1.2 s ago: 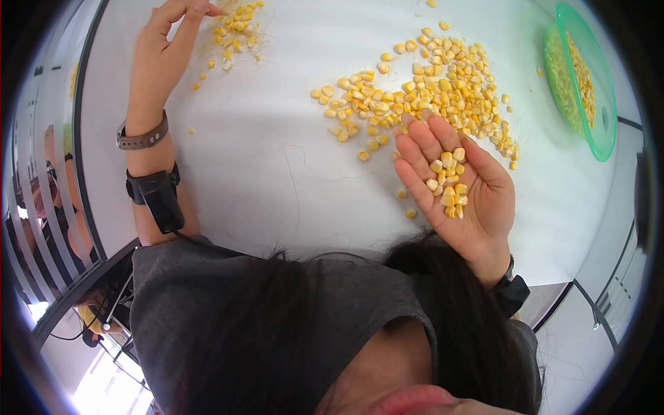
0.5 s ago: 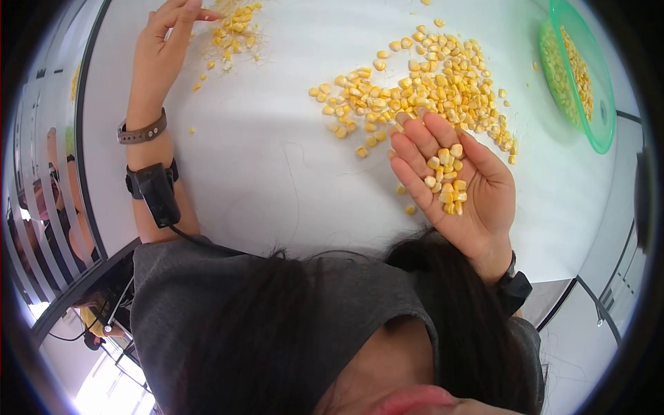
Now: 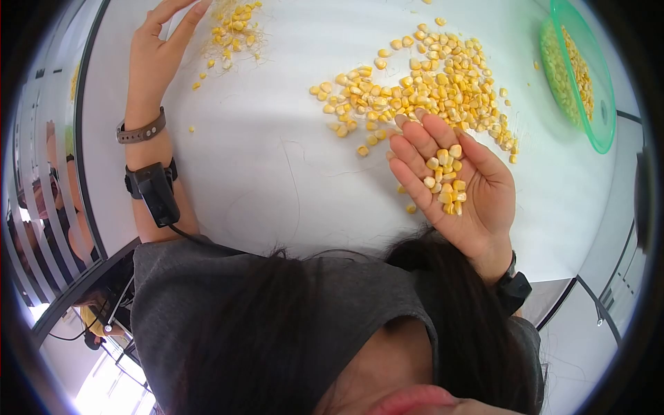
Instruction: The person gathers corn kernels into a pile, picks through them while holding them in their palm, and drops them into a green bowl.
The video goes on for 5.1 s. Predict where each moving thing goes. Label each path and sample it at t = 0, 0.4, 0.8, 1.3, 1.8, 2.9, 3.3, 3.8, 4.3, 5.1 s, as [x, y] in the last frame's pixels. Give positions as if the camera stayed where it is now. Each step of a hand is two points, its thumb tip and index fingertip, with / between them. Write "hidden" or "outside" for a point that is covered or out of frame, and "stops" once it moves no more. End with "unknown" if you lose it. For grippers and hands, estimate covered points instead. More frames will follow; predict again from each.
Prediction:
handful of yellow corn kernels: hidden hidden hidden [442, 179] [451, 172] [451, 168] [454, 169] [437, 192] [434, 195] [424, 186]
left hand: [194, 6]/outside [208, 8]/outside [203, 11]/outside [198, 13]/outside outside [404, 248]/[432, 177] [411, 229]/[437, 160] [400, 238]/[419, 184] [395, 245]/[423, 187] [286, 10]/outside

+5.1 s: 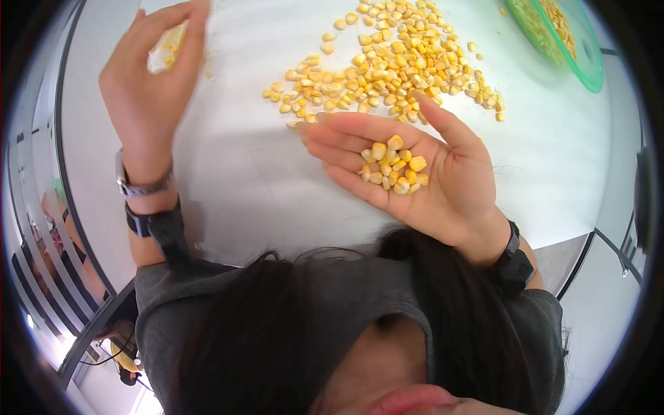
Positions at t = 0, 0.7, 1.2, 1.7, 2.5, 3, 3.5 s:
handful of yellow corn kernels: [394, 166] [561, 113] [583, 46] hidden hidden hidden hidden
handful of yellow corn kernels: hidden hidden hidden [421, 56] [374, 79] [357, 80] [369, 64]
left hand: [212, 25]/outside [212, 5]/outside [297, 112]/outside [278, 106]/outside [259, 89]/outside [257, 96]/outside [262, 87]/outside
right hand: [424, 94]/[330, 115] [569, 79]/[565, 35] unknown

